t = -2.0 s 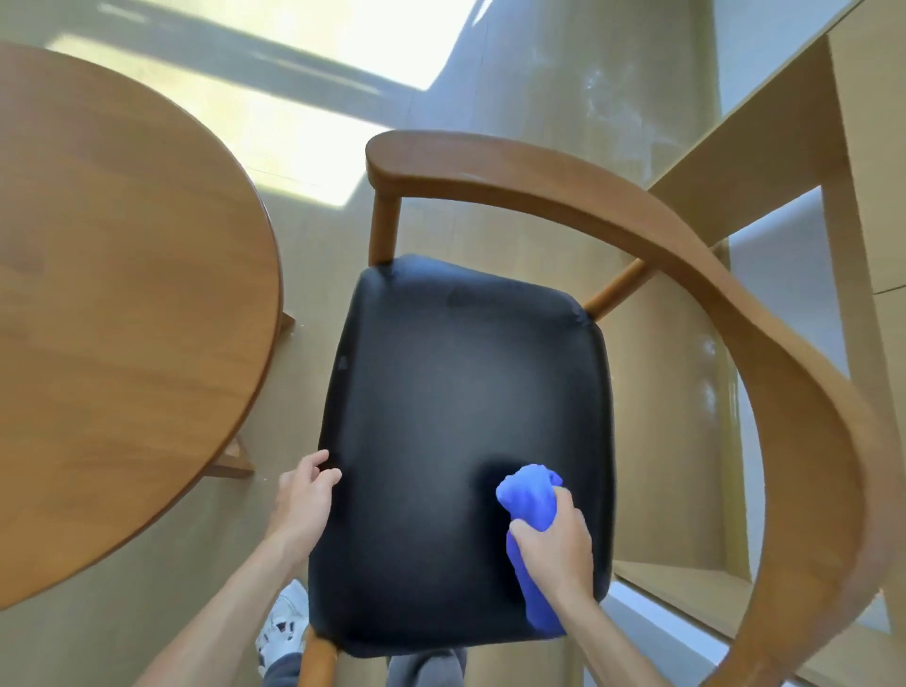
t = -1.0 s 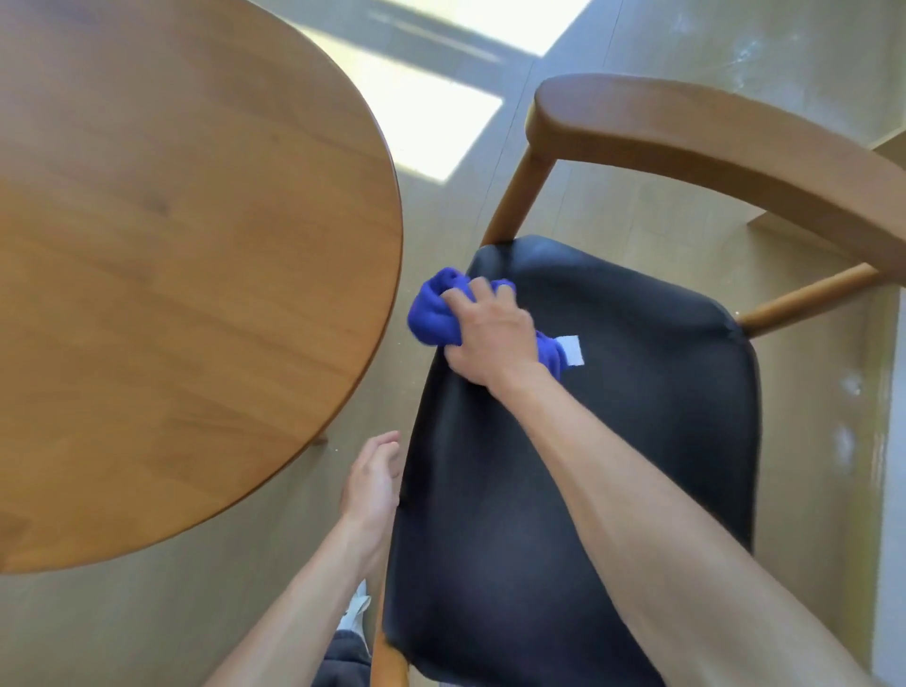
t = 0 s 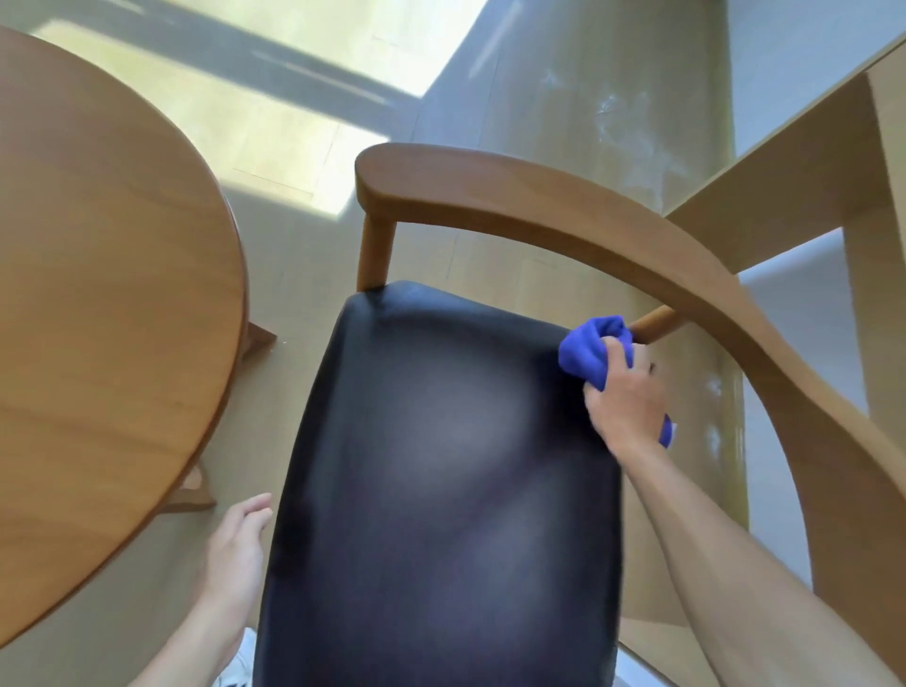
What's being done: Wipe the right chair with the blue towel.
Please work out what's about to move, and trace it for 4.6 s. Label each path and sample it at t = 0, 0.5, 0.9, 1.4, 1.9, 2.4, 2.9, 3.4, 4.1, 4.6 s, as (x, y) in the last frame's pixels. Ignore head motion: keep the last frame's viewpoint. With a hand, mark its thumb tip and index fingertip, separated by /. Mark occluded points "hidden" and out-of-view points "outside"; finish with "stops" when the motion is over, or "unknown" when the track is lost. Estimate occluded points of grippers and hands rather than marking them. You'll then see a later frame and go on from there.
blue towel: (606, 365) (580, 357) (399, 576) (434, 390) outside (543, 581) (425, 553) outside (585, 572) outside
left hand: (261, 511)/(277, 493) (278, 516)/(296, 495) (254, 532)/(268, 508) (184, 577)/(208, 546) (145, 628)/(171, 591) (194, 601)/(219, 566) (209, 601)/(230, 570) (183, 583)/(208, 549) (219, 591)/(243, 561) (182, 597)/(213, 560)
right hand: (597, 387)/(609, 350) (574, 379)/(591, 352) (378, 636)/(381, 570) (439, 427)/(440, 377) outside (560, 624)/(524, 580) (414, 594)/(414, 533) outside (581, 609)/(587, 554) outside/(388, 686)

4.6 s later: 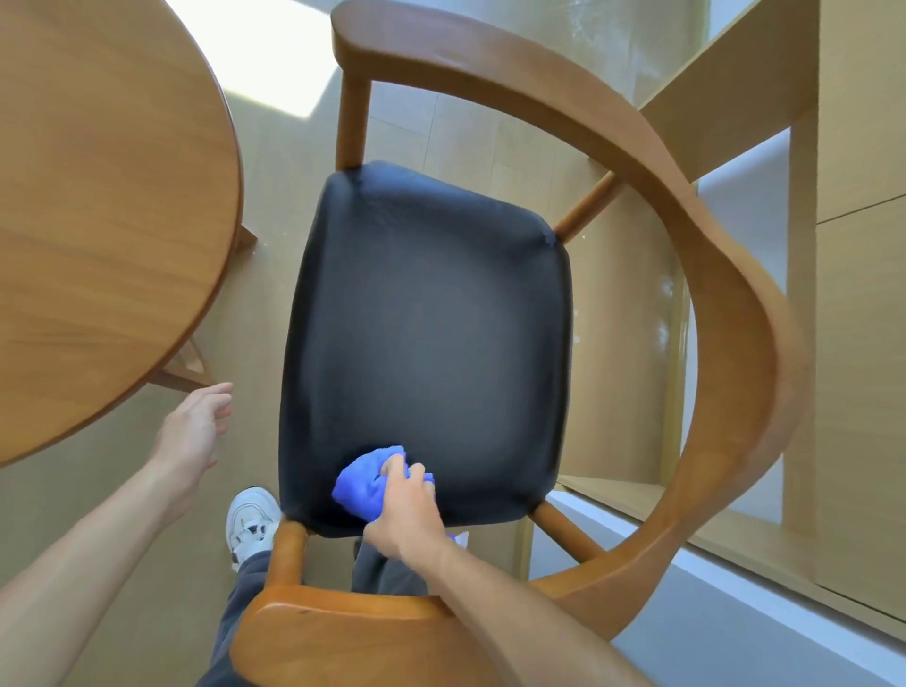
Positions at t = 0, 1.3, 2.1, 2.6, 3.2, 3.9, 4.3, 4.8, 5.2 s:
blue towel: (379, 489) (471, 342) hidden hidden hidden hidden hidden hidden hidden
left hand: (220, 399)/(239, 381) (431, 255)/(475, 225) unknown
right hand: (379, 525)/(385, 476) (523, 309)/(483, 208) unknown

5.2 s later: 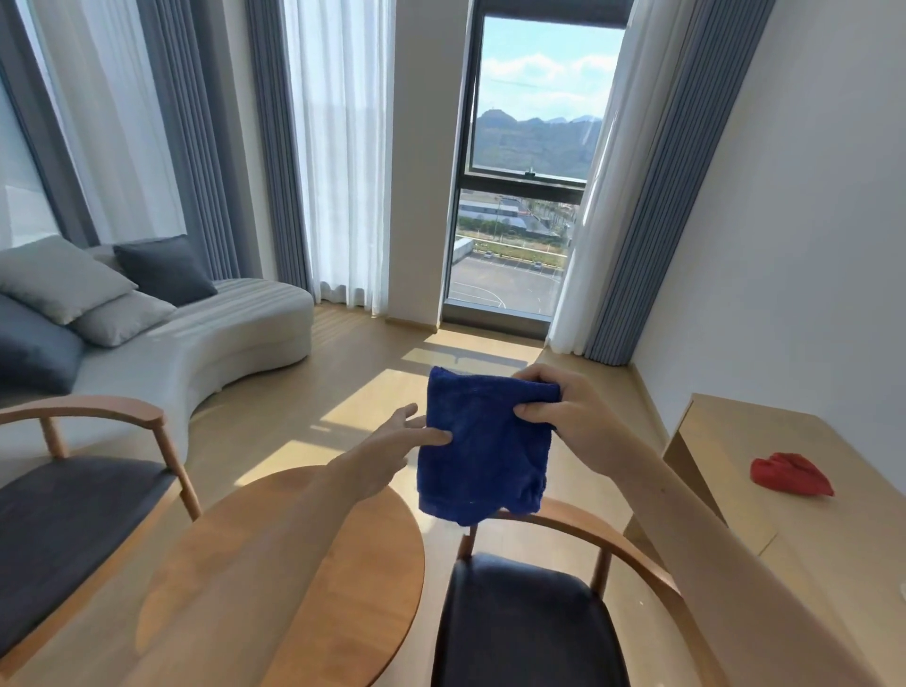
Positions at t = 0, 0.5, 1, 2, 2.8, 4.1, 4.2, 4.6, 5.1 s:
blue towel: (484, 443) (489, 432) (460, 469) (496, 430) (479, 435) (393, 597) (370, 613) (291, 656) (250, 586)
left hand: (458, 441)/(435, 410) (456, 407)/(457, 390) (432, 405)/(435, 403) (425, 440)/(451, 405) (440, 399)/(440, 364) (340, 582)/(340, 545) (313, 603)/(315, 565) (230, 650)/(240, 616) (208, 578)/(220, 556)
right hand: (518, 406)/(504, 394) (541, 399)/(540, 392) (495, 451)/(507, 427) (541, 396)/(535, 402) (541, 462)/(531, 453) (437, 579)/(418, 543) (415, 593)/(393, 557) (334, 630)/(318, 600) (286, 549)/(280, 557)

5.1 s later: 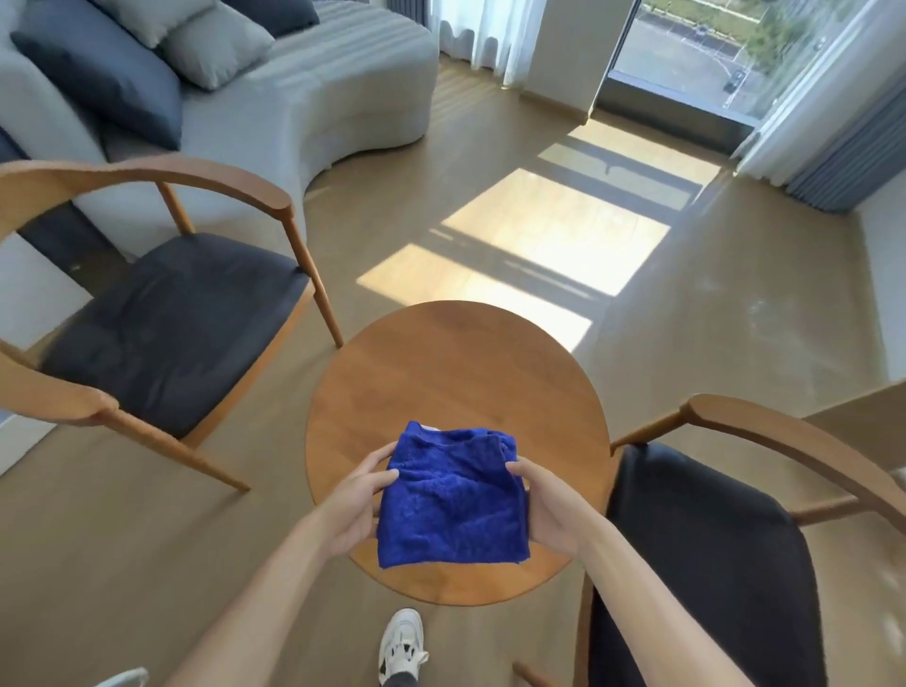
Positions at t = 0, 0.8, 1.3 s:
blue towel: (453, 497) (449, 452) (450, 452)
left hand: (400, 474)/(407, 445) (412, 425)/(417, 410) (423, 461)/(429, 427)
right hand: (499, 464)/(482, 461) (490, 429)/(470, 444) (479, 454)/(488, 428)

